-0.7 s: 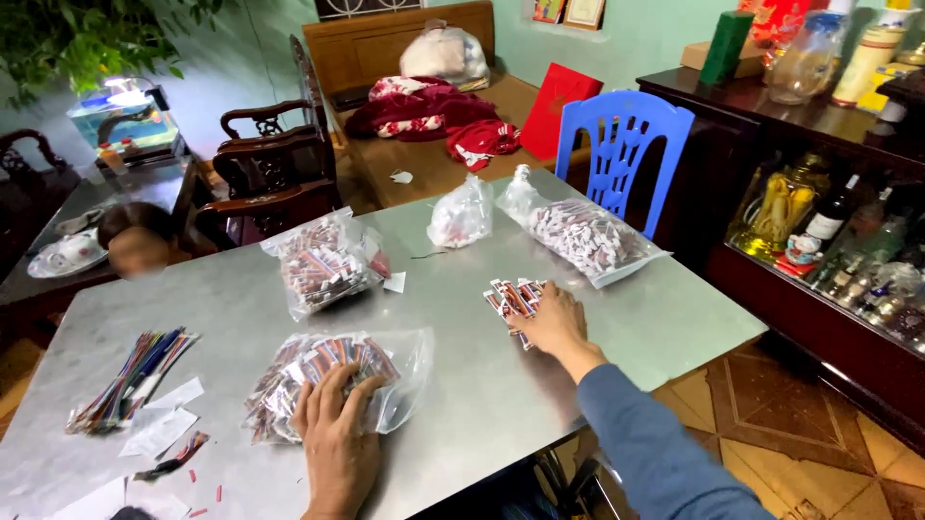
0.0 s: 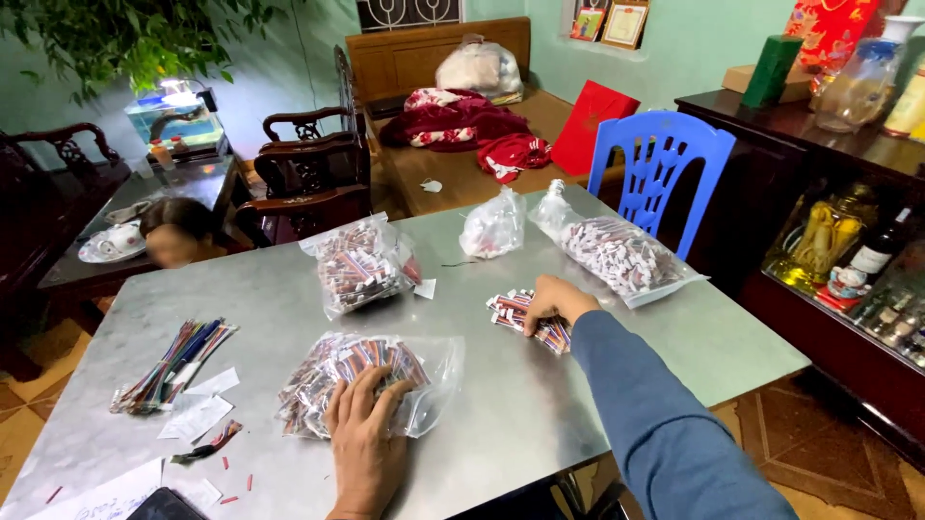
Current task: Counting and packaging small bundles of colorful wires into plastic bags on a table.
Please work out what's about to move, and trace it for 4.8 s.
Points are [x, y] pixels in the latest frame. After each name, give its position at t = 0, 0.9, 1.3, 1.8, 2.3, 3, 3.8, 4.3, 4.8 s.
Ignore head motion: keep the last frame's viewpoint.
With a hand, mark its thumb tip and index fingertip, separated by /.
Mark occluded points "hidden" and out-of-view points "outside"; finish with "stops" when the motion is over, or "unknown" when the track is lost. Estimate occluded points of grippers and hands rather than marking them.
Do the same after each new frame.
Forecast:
bunch of short colorful wires with white connectors: [529, 316] [531, 317] [528, 325] [528, 319] [526, 300] [537, 289] [551, 303] [519, 311] [514, 311]
left hand: [405, 414]/[409, 385] [395, 418]/[409, 385] [395, 418]/[409, 383] [402, 414]/[407, 382] [396, 417]/[407, 382] [402, 411]/[406, 380] [418, 430]/[411, 373] [545, 393]/[491, 342] [527, 358]/[469, 316]
right hand: [529, 336]/[544, 311] [539, 302]/[533, 290] [511, 324]/[540, 308] [517, 336]/[536, 302] [510, 300]/[524, 292] [516, 287]/[532, 276] [535, 305]/[554, 291] [500, 295]/[510, 306] [490, 314]/[497, 317]

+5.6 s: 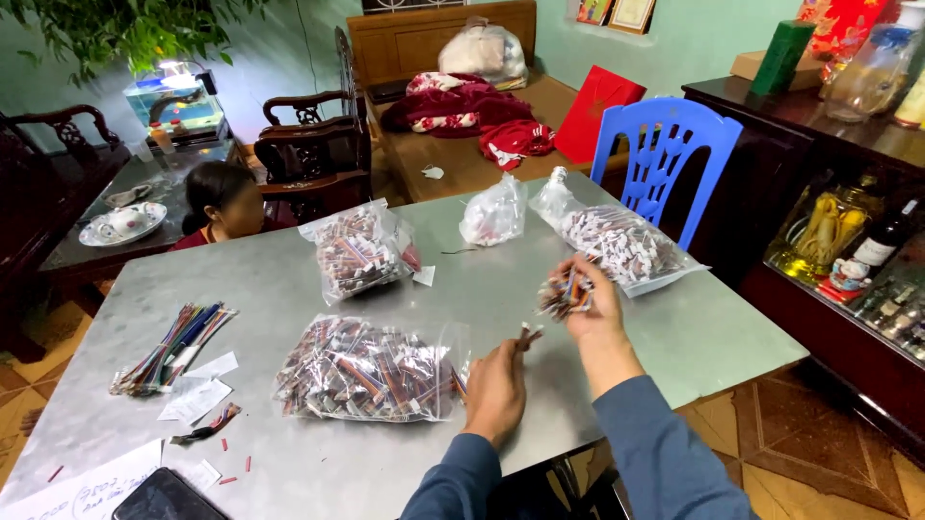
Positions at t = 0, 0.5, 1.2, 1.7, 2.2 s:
bunch of short colorful wires with white connectors: [565, 292] [527, 334] [527, 339] [488, 372] [478, 362]
clear zip bag of colorful wires: [370, 370] [370, 370] [370, 370] [380, 371] [392, 371]
left hand: [512, 351]/[521, 344] [501, 343]/[511, 335] [459, 369]/[449, 318] [447, 338]/[437, 362] [441, 368]/[444, 362]
right hand: [571, 259]/[570, 266] [498, 326]/[507, 323] [504, 332]/[509, 330] [455, 369]/[460, 368] [456, 348]/[458, 347]

